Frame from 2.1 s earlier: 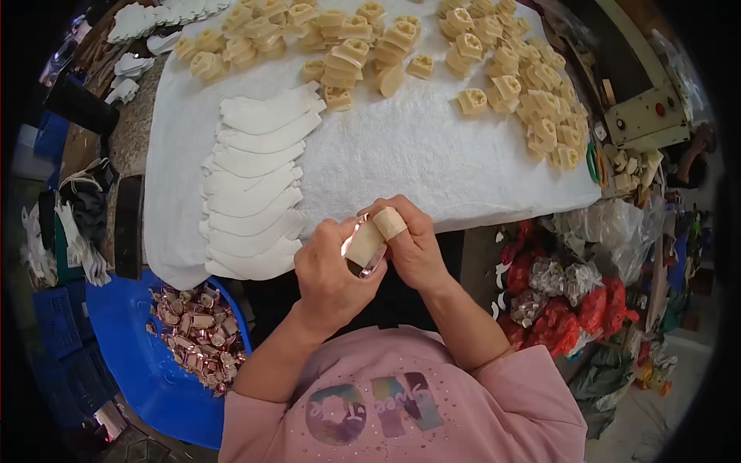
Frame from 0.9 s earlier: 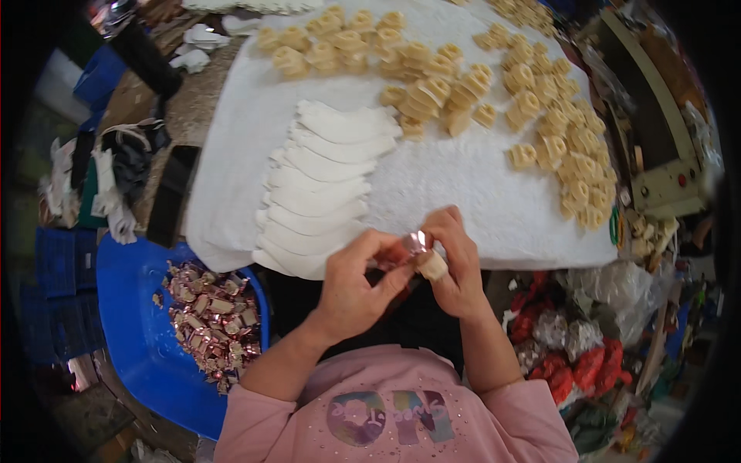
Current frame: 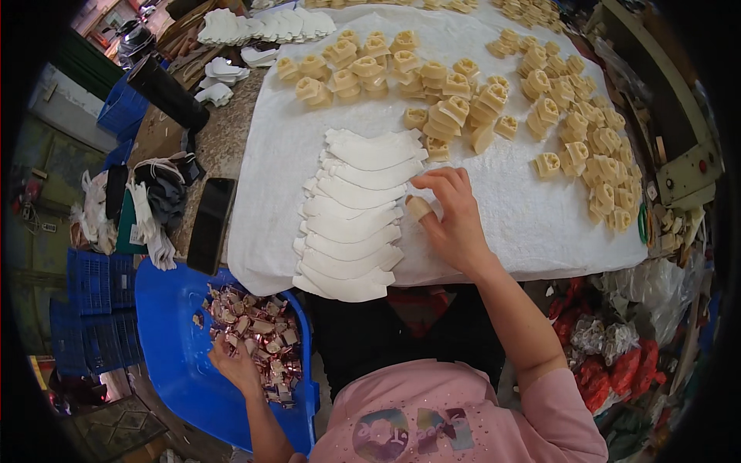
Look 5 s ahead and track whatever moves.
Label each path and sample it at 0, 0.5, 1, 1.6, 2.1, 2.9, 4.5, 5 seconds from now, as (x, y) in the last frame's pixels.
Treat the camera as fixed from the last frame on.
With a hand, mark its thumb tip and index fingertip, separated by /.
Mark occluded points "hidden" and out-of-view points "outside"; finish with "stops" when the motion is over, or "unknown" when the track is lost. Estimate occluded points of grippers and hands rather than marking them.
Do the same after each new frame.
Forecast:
curved white strip with metallic pink face: (374, 152) (371, 153) (363, 154) (410, 229) (412, 239) (441, 216) (418, 271) (423, 274)
beige plastic heel block: (546, 164) (546, 164) (546, 164) (546, 164) (542, 165) (474, 191) (442, 280) (436, 273)
left hand: (237, 343)/(223, 336) (371, 222)/(376, 194) (390, 224)/(388, 194) (381, 219)/(404, 206) (408, 243)/(422, 222) (426, 216)/(446, 195) (410, 279)/(431, 263) (412, 277)/(418, 266)
right hand: (419, 207)/(416, 184) (419, 166)/(411, 145) (395, 154)/(391, 145) (466, 227)/(466, 208) (539, 180)/(547, 157) (486, 215)/(480, 181) (449, 281)/(460, 274) (446, 291)/(452, 286)

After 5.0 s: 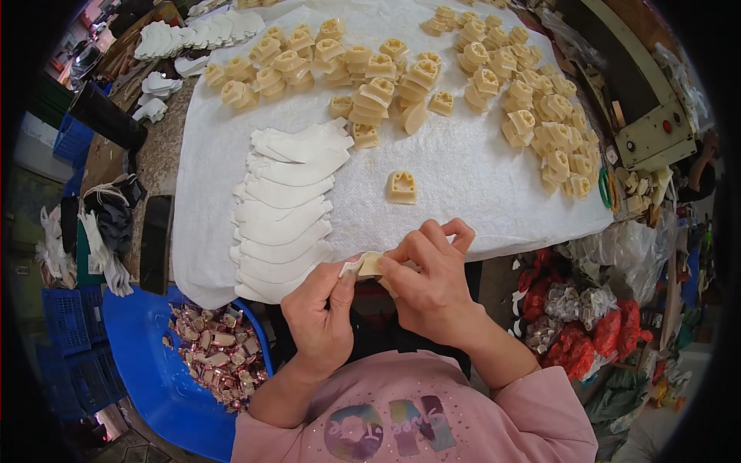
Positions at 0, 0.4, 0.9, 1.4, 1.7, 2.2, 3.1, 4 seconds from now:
curved white strip with metallic pink face: (357, 267) (371, 269) (376, 280) (364, 265) (393, 251) (400, 265) (400, 281) (390, 274)
beige plastic heel block: (372, 265) (378, 259) (381, 285) (369, 259) (373, 275) (394, 276) (399, 279) (399, 281)
left hand: (346, 272)/(353, 259) (364, 278)/(366, 256) (386, 280)/(372, 278) (360, 274)/(363, 275) (366, 283)/(365, 287) (382, 293)/(384, 291) (387, 290)/(380, 289) (391, 276)/(383, 266)
right hand: (388, 282)/(391, 277) (394, 273)/(393, 268) (394, 293)/(389, 285) (393, 285)/(385, 268) (409, 277)/(403, 260) (424, 271)/(398, 265) (393, 267)/(380, 241) (403, 277)/(405, 256)

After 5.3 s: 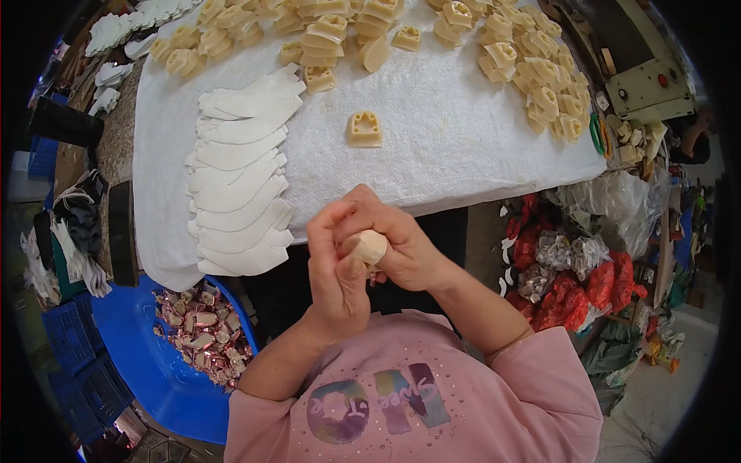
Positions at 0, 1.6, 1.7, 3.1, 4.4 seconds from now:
curved white strip with metallic pink face: hidden (360, 259) (360, 259) (356, 231) hidden
beige plastic heel block: (373, 266) (367, 243) (367, 242) (347, 230) hidden
left hand: (353, 264)/(349, 197) (355, 257)/(358, 212) (356, 256)/(357, 211) (360, 243)/(341, 217) (205, 246)/(188, 220)
right hand: (348, 250)/(344, 247) (376, 212)/(373, 219) (374, 213)/(372, 218) (372, 231)/(339, 194) (317, 116)/(301, 94)

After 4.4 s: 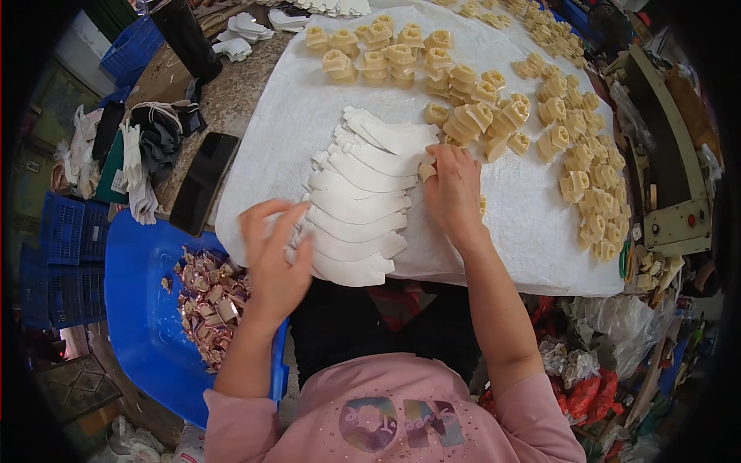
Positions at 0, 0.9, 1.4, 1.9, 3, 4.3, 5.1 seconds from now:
beige plastic heel block: (482, 206) hidden hidden hidden (479, 194) (452, 275) (444, 263)
curved white strip with metallic pink face: (384, 161) (388, 163) (386, 161) (394, 149) (410, 225) (413, 258) (423, 265)
left hand: (300, 239)/(300, 209) (380, 214)/(390, 194) (382, 216)/(394, 196) (384, 214)/(393, 194) (402, 231)/(415, 210) (418, 266)/(433, 252) (423, 268)/(431, 254)
right hand: (435, 177)/(431, 152) (435, 158)/(425, 142) (430, 166)/(421, 166) (428, 135)/(418, 130) (485, 211)/(482, 184) (450, 277)/(463, 265) (446, 285)/(447, 280)

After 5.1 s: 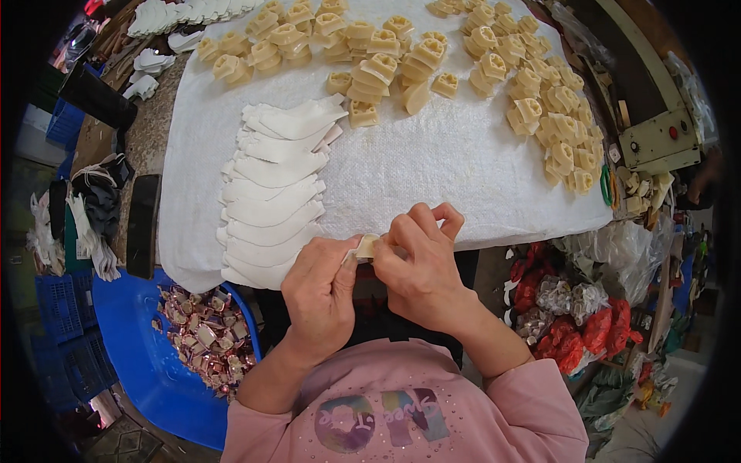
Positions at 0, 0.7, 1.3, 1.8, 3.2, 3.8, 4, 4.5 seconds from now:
beige plastic heel block: (368, 247) (381, 262) (373, 278) (379, 263) (378, 252) (375, 278) (386, 275) (384, 259)
curved white strip with metallic pink face: (354, 251) (375, 258) (373, 257) (372, 256) (370, 256) (396, 250) (397, 261) (396, 258)
left hand: (351, 255)/(356, 239) (369, 266)/(370, 250) (387, 268)/(369, 272) (367, 264)/(364, 257) (368, 266)/(372, 260) (367, 288)/(364, 293) (375, 287)/(376, 289) (375, 273)/(376, 273)
right hand: (388, 266)/(382, 262) (385, 273)/(384, 259) (389, 282)/(384, 276) (391, 267)/(383, 256) (381, 271)/(380, 259) (421, 259)/(406, 245) (430, 263)/(408, 252) (409, 264)/(391, 252)

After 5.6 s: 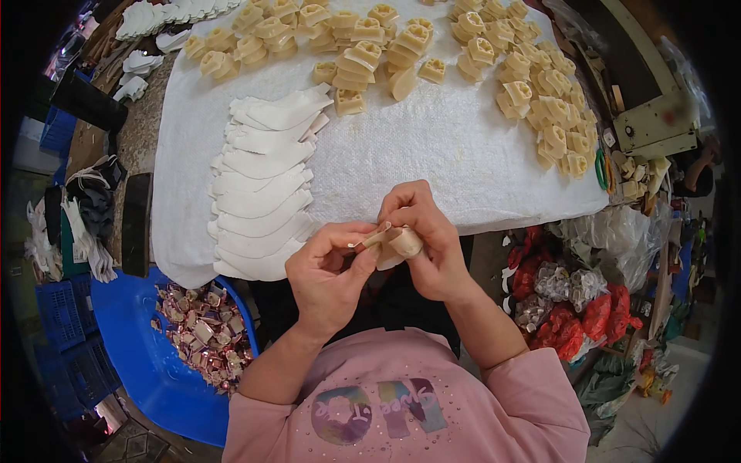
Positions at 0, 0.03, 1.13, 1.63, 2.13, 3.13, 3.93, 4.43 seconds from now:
beige plastic heel block: (382, 247) (382, 247) (375, 261) (376, 272) (369, 257) (375, 237) (380, 259) (378, 250)
curved white strip with metallic pink face: (370, 240) (371, 240) (363, 259) (367, 258) (367, 246) (373, 234) (381, 269) (385, 237)
left hand: (372, 249)/(366, 235) (373, 250)/(368, 235) (351, 257)/(366, 206) (351, 259)/(359, 208) (348, 241)/(345, 209) (391, 261)/(355, 200) (396, 272)/(375, 235) (398, 253)/(367, 232)
right hand: (386, 240)/(380, 227) (386, 238)/(382, 227) (378, 274)/(372, 225) (382, 239)/(369, 238) (369, 263)/(349, 234) (382, 236)/(384, 228) (400, 234)/(388, 240) (403, 225)/(378, 225)

